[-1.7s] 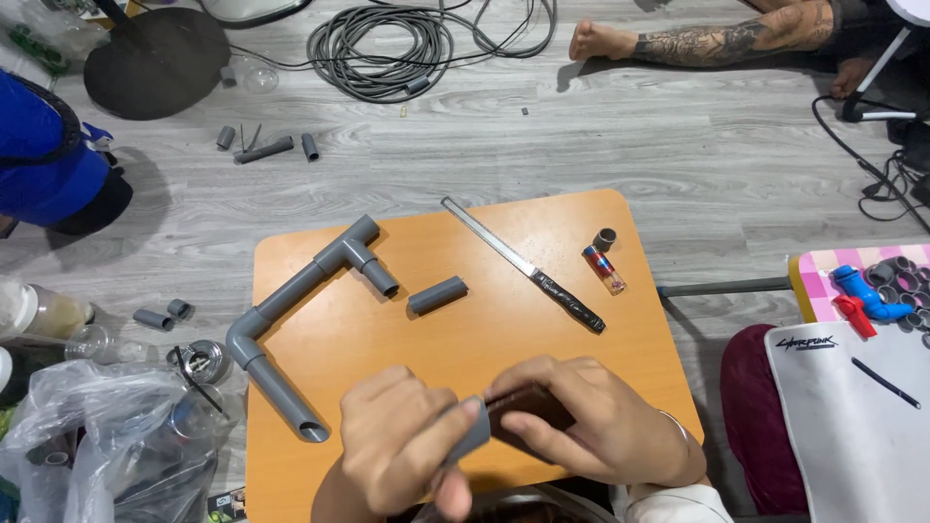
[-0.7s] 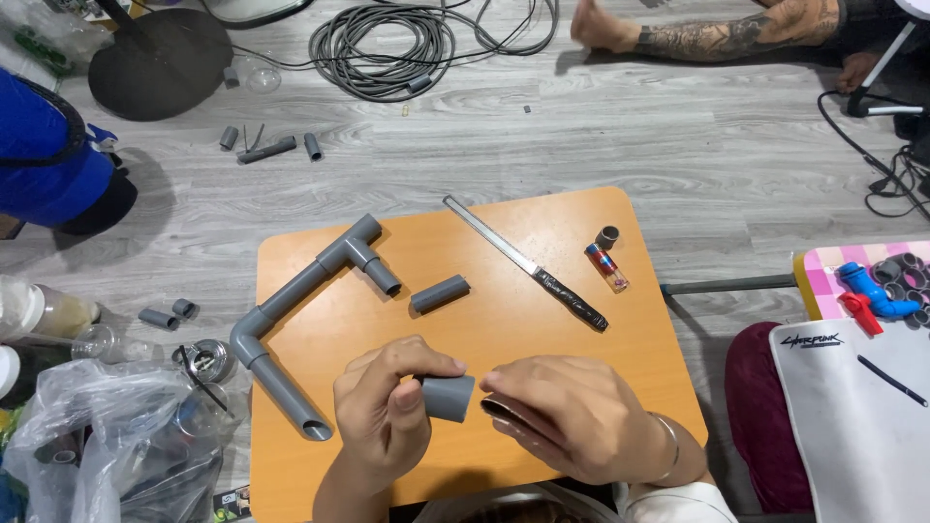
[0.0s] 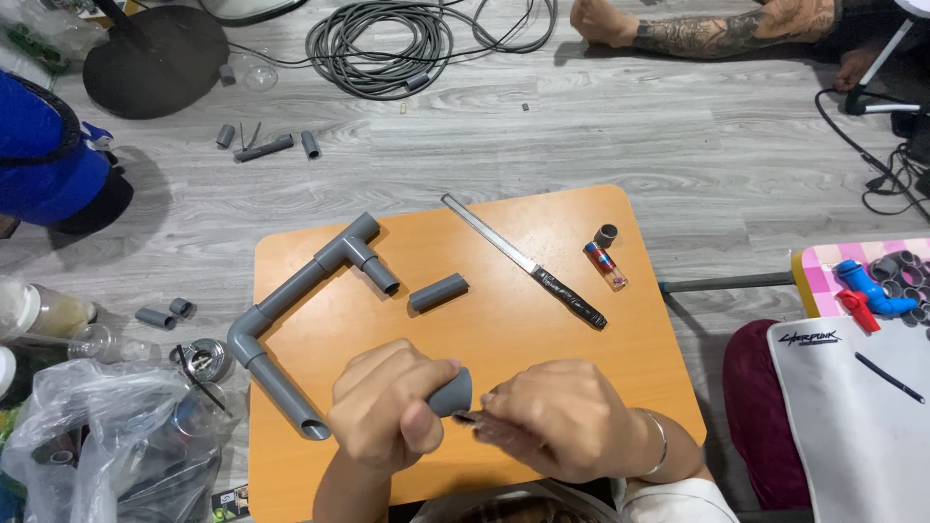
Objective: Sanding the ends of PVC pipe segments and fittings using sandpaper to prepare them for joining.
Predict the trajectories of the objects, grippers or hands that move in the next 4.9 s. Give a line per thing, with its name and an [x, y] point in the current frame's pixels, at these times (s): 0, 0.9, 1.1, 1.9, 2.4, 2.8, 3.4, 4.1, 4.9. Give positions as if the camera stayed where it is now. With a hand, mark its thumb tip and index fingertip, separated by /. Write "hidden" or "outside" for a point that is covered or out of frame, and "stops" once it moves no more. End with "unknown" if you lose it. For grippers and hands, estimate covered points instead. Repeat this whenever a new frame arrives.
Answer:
wide gray PVC pipe segment: [442, 397] [444, 403] [437, 394] [442, 402] [441, 406] [442, 411] [444, 409] [463, 415] [447, 407]
folded brown sandpaper: [494, 427] [514, 430] [506, 410] [512, 413] [485, 440] [503, 431] [485, 440] [543, 431] [506, 412]
left hand: [419, 409]/[450, 371] [424, 432]/[454, 380] [413, 424]/[445, 371] [419, 434]/[446, 376] [408, 399]/[446, 377] [420, 418]/[449, 388] [442, 432]/[451, 389] [496, 450]/[483, 409] [450, 405]/[466, 374]
right hand: [485, 432]/[491, 408] [493, 441]/[501, 418] [495, 411]/[500, 395] [490, 420]/[505, 406] [464, 436]/[486, 411] [483, 444]/[491, 406] [466, 432]/[493, 414] [524, 439]/[529, 406] [489, 417]/[490, 398]

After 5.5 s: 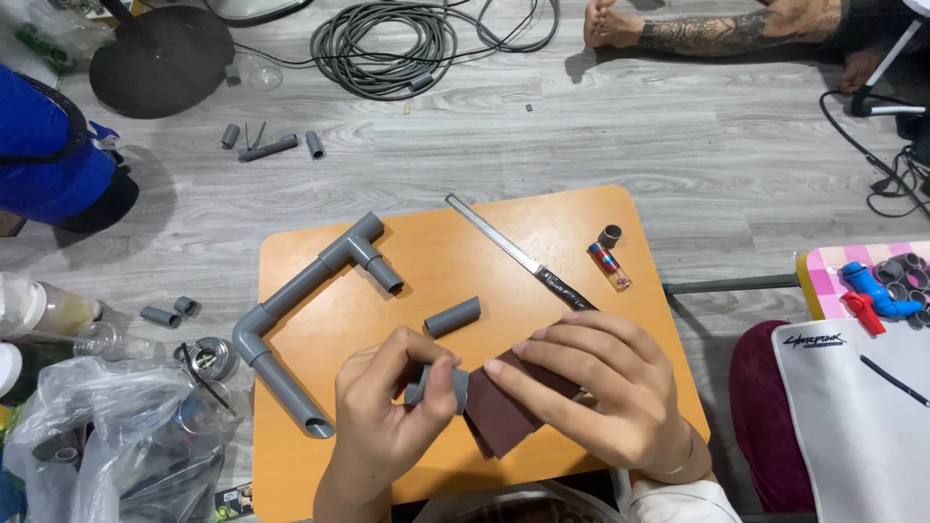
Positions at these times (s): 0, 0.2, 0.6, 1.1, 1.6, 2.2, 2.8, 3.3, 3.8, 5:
wide gray PVC pipe segment: [436, 389] [438, 402] [453, 463] [444, 422] [393, 400] [380, 416] [368, 430] [357, 433] [353, 434] [432, 310]
folded brown sandpaper: [511, 404] [508, 421] [516, 443] [509, 416] [480, 442] [522, 510] [514, 453] [503, 417] [460, 356] [597, 316]
short narrow gray PVC pipe: [452, 317] [452, 317] [452, 317] hidden hidden [508, 449] [483, 416] [441, 359] stops
left hand: [451, 361]/[446, 373] [462, 387]/[457, 377] [461, 489]/[468, 429] [453, 427]/[454, 394] [375, 398]/[388, 374] [354, 413]/[372, 388] [339, 429]/[359, 399] [328, 431]/[352, 400] [323, 428]/[348, 399] [452, 325]/[448, 293]
right hand: [521, 370]/[494, 366] [518, 414]/[493, 384] [501, 446]/[488, 431] [488, 418]/[482, 398] [468, 465]/[495, 435] outside/[507, 512] [489, 467]/[499, 457] [479, 428]/[483, 405] [438, 355]/[439, 352] [578, 335]/[574, 291]

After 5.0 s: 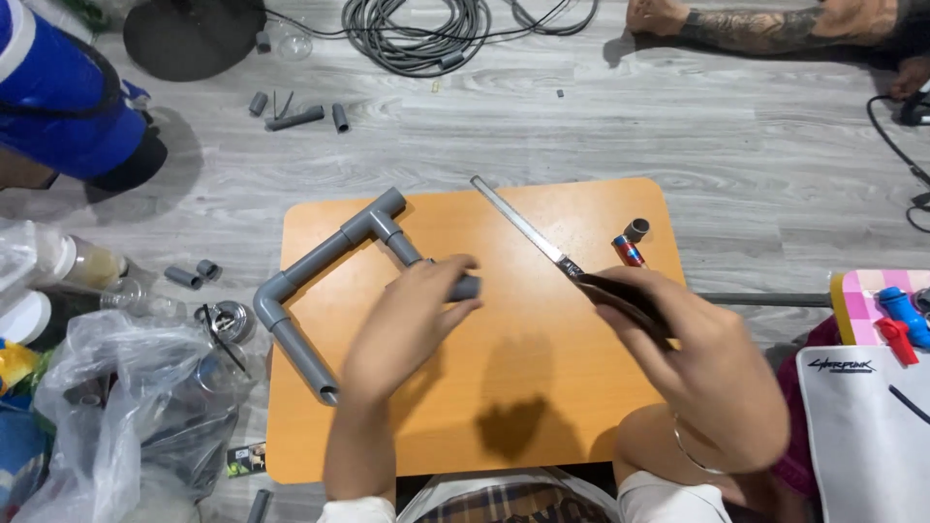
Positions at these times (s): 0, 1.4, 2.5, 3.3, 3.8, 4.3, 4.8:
wide gray PVC pipe segment: [455, 288] [489, 309] [495, 337] [488, 335] [463, 330] [460, 331] [493, 355]
folded brown sandpaper: [628, 304] [573, 400] [558, 387] [575, 394] [557, 379] [563, 359] [549, 351]
left hand: [475, 303]/[472, 272] [473, 317]/[478, 293] [464, 334]/[516, 311] [453, 331]/[506, 317] [470, 319]/[488, 320] [470, 321]/[485, 320] [473, 351]/[495, 322]
right hand: [607, 321]/[606, 277] [545, 411]/[560, 375] [522, 392]/[557, 367] [537, 401]/[571, 370] [525, 389]/[556, 365] [532, 361]/[555, 345] [549, 361]/[528, 317]

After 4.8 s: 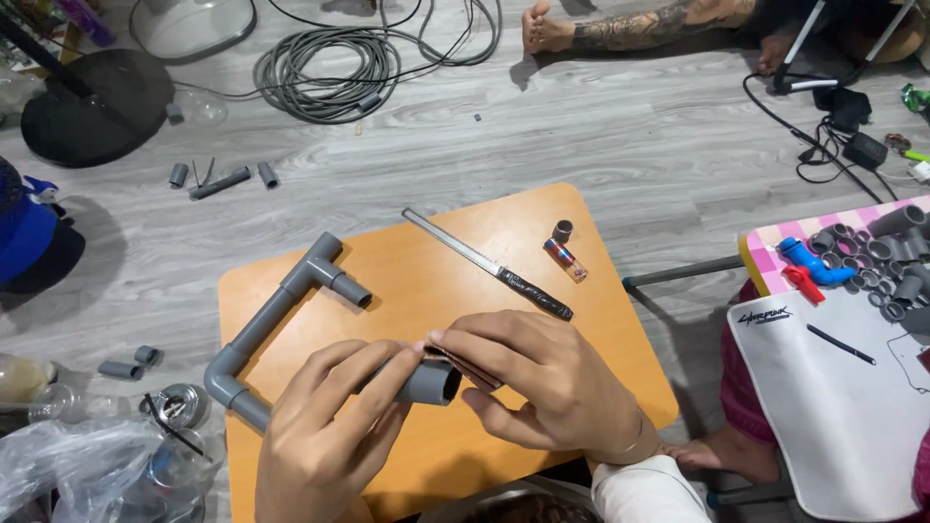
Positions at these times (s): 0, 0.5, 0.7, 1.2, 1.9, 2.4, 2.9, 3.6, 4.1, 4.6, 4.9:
wide gray PVC pipe segment: [417, 381] [421, 362] [418, 359] [432, 385] [437, 374] [432, 374] [430, 380] [431, 356] [420, 344] [434, 394] [419, 366]
folded brown sandpaper: [465, 365] [458, 338] [452, 333] [469, 351] [485, 337] [496, 332] [474, 356] [479, 345] [478, 320] [483, 388] [468, 358]
left hand: [399, 381]/[412, 349] [430, 368]/[413, 329] [430, 367]/[413, 327] [441, 393]/[440, 350] [439, 378]/[429, 344] [435, 379]/[430, 339] [436, 386]/[425, 346] [439, 370]/[420, 327] [437, 337]/[441, 317] [424, 388]/[425, 371] [421, 366]/[412, 333]
right hand: [469, 375]/[437, 338] [476, 365]/[444, 302] [480, 379]/[425, 299] [487, 376]/[430, 284] [488, 351]/[451, 320] [520, 349]/[477, 292] [472, 388]/[438, 314] [467, 368]/[446, 290] [433, 372]/[456, 281] [437, 414]/[423, 341] [422, 388]/[423, 312]

